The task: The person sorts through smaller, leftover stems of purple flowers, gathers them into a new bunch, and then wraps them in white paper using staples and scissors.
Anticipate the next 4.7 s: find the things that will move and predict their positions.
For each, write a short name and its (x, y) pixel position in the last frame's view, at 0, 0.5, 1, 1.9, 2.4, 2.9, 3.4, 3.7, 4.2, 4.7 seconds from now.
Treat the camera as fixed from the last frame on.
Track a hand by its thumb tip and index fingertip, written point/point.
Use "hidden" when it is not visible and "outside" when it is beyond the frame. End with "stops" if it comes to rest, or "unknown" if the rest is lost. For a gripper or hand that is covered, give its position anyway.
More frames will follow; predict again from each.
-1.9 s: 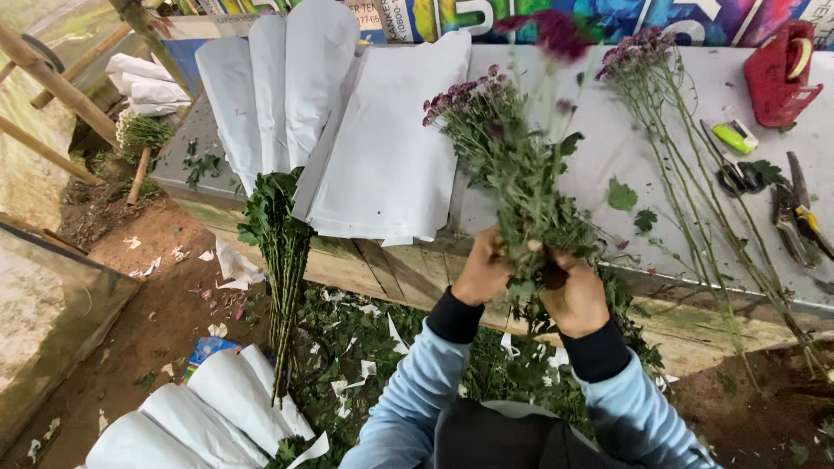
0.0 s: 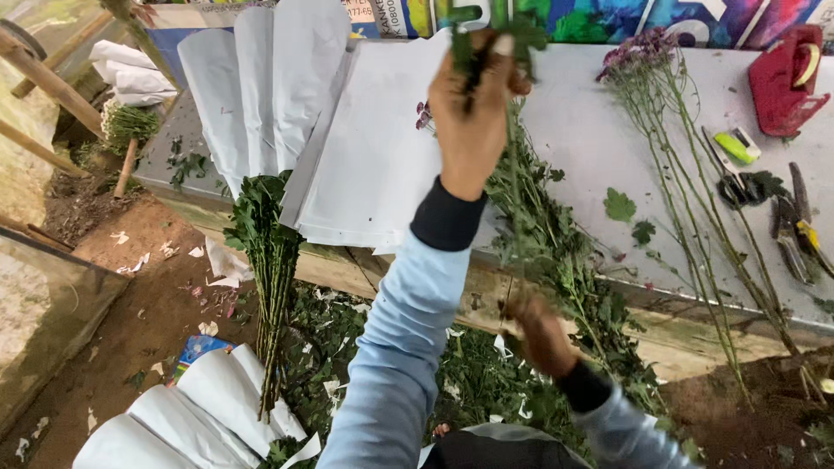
purple chrysanthemum stem: (493, 98) (551, 144) (524, 176) (536, 203) (551, 216) (560, 220) (563, 235) (560, 236) (514, 227) (506, 229)
left hand: (513, 59)/(519, 49) (535, 158)/(541, 121) (511, 212)/(527, 214) (520, 231)/(526, 238) (537, 244)/(551, 235) (543, 250)/(554, 245) (547, 264)/(562, 256) (543, 269)/(559, 263) (512, 249)/(522, 253) (505, 257)/(496, 264)
right hand: (533, 322)/(524, 320) (560, 241)/(572, 207) (549, 236)/(540, 227) (548, 246)/(563, 218) (536, 256)/(550, 250) (583, 259)/(587, 260) (578, 254)/(581, 249) (577, 244)/(587, 237) (523, 272)/(530, 271) (517, 237)/(522, 239)

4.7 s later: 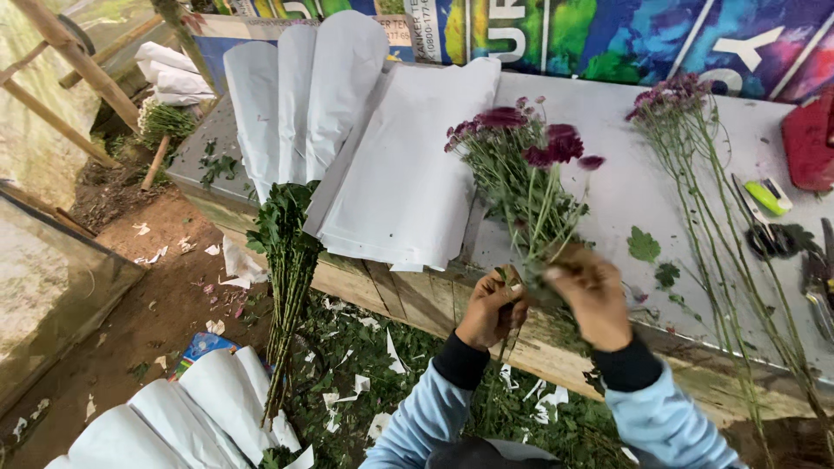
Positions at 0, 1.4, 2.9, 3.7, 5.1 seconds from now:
purple chrysanthemum stem: (529, 261) (455, 239) (637, 114) hidden hidden
purple chrysanthemum stem: hidden hidden hidden (573, 186) (486, 167)
left hand: (525, 288)/(516, 295) (458, 262)/(448, 277) (578, 18)/(598, 15) (571, 164)/(560, 151) (474, 138)/(460, 176)
right hand: (540, 270)/(545, 273) (492, 226)/(486, 232) (656, 184)/(655, 155) (577, 222)/(589, 200) (473, 187)/(482, 176)

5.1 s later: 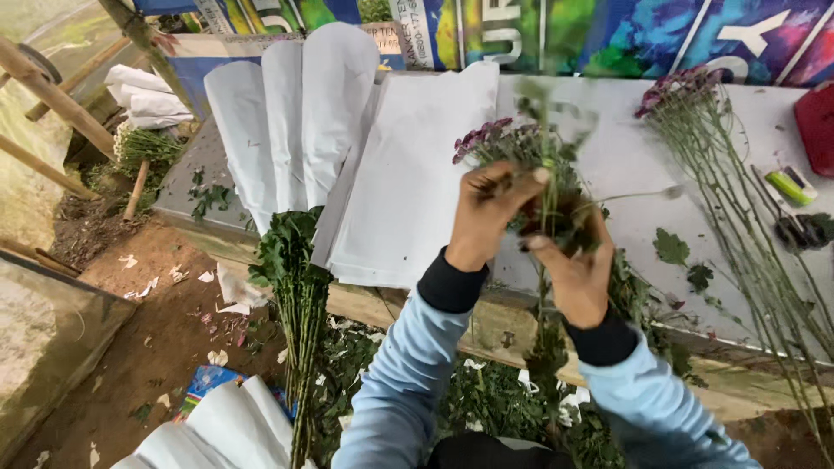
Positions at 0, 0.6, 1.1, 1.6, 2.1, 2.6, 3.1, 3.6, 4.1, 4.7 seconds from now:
purple chrysanthemum stem: (547, 202) (495, 208) (454, 141) (507, 167) (543, 206) (560, 222) (578, 222) (581, 226) (589, 230) (591, 228)
left hand: (534, 171)/(516, 213) (487, 203)/(505, 210) (455, 124)/(462, 121) (516, 161)/(524, 168) (532, 220)/(531, 236) (544, 243)/(534, 261) (551, 251)/(541, 246) (559, 253)/(561, 244) (566, 258)/(569, 252) (570, 257)/(576, 255)
right hand: (532, 225)/(542, 212) (509, 276)/(510, 248) (495, 293)/(481, 301) (526, 266)/(533, 212) (539, 232)/(556, 220) (592, 207)/(614, 172) (596, 188)/(604, 200) (606, 203)/(609, 205) (612, 208)/(605, 215) (611, 213)/(605, 217)

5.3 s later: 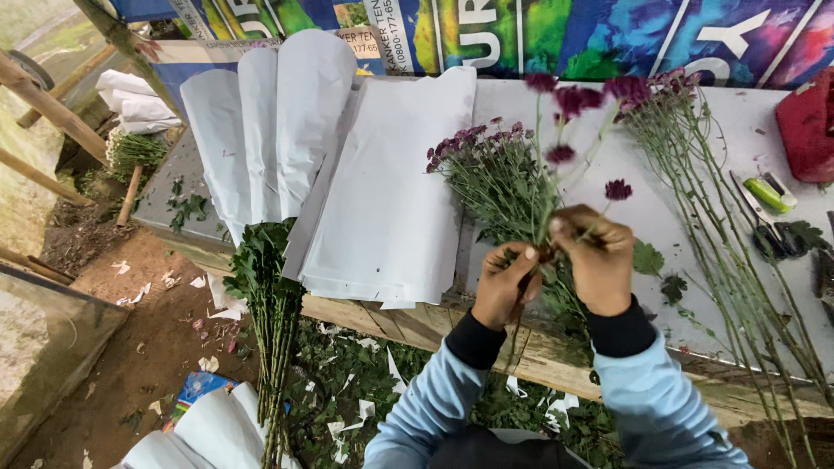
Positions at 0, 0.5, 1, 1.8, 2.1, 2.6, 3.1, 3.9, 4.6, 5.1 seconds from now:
purple chrysanthemum stem: (538, 241) (556, 134) (779, 150) hidden hidden hidden hidden hidden hidden hidden
purple chrysanthemum stem: hidden hidden hidden (600, 202) (563, 209) (589, 204) (598, 191) (565, 217) (531, 194) (492, 225)
left hand: (533, 254)/(544, 260) (557, 112)/(545, 152) (560, 228)/(547, 228) (590, 181)/(587, 182) (565, 180)/(558, 183) (578, 218)/(578, 211) (607, 178)/(578, 165) (565, 193)/(559, 221) (538, 190)/(555, 190) (488, 213)/(518, 233)
right hand: (561, 221)/(556, 222) (580, 272)/(568, 254) (793, 231)/(795, 218) (609, 219)/(638, 181) (578, 237)/(593, 213) (603, 210)/(613, 186) (612, 200)/(615, 190) (565, 230)/(581, 221) (579, 287)/(567, 266) (575, 272)/(546, 297)

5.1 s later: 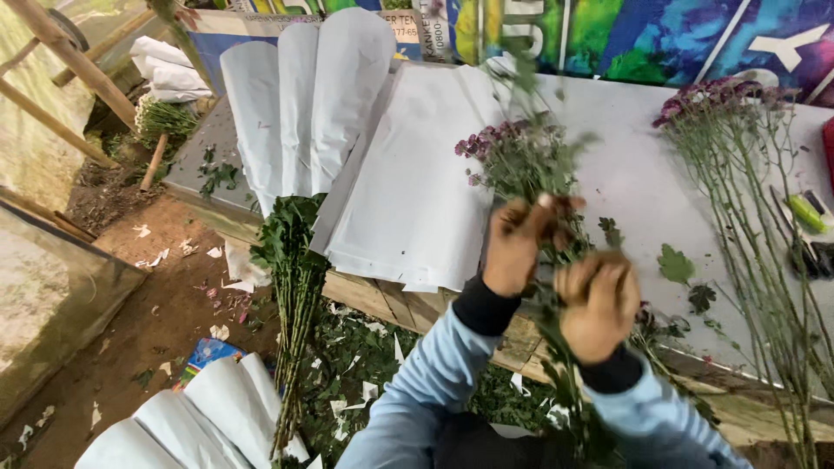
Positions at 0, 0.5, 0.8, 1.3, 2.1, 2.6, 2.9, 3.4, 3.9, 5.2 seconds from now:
purple chrysanthemum stem: (545, 215) (534, 197) (450, 143) (501, 198) (529, 231) (546, 236) (562, 239) (561, 250) (603, 248) (615, 272)
left hand: (546, 201)/(573, 225) (532, 195)/(511, 217) (438, 131)/(459, 149) (491, 219)/(522, 247) (501, 263)/(504, 234) (521, 269)/(532, 263) (532, 275)/(542, 281) (541, 281)/(546, 275) (577, 278)/(585, 272) (605, 309)/(604, 305)
right hand: (625, 270)/(590, 292) (534, 254)/(550, 232) (497, 334)/(487, 326) (540, 268)/(556, 244) (530, 254)/(540, 232) (536, 255)/(566, 242) (555, 246)/(584, 239) (570, 261)/(567, 271) (609, 246)/(619, 243) (671, 310)/(665, 324)

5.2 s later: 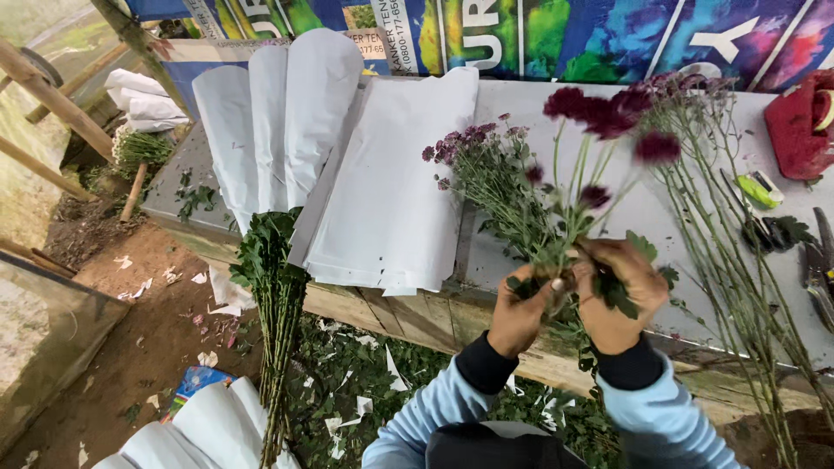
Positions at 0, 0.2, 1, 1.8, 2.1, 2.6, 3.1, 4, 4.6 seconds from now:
purple chrysanthemum stem: (563, 250) (551, 247) (551, 247) (541, 244) (566, 240) (546, 233) (536, 216) (526, 181) (708, 164)
left hand: (561, 288)/(560, 284) (554, 284)/(547, 294) (560, 277)/(552, 298) (547, 260)/(536, 278) (558, 266)/(555, 285) (552, 254)/(542, 215) (573, 233)/(573, 204) (565, 175)/(561, 167) (555, 175)/(558, 153)
right hand: (607, 276)/(607, 291) (564, 252)/(575, 240) (564, 259)/(559, 260) (581, 252)/(593, 228) (565, 236)/(564, 229) (564, 257)/(567, 255) (590, 235)/(581, 253) (544, 260)/(537, 244) (732, 219)/(727, 207)

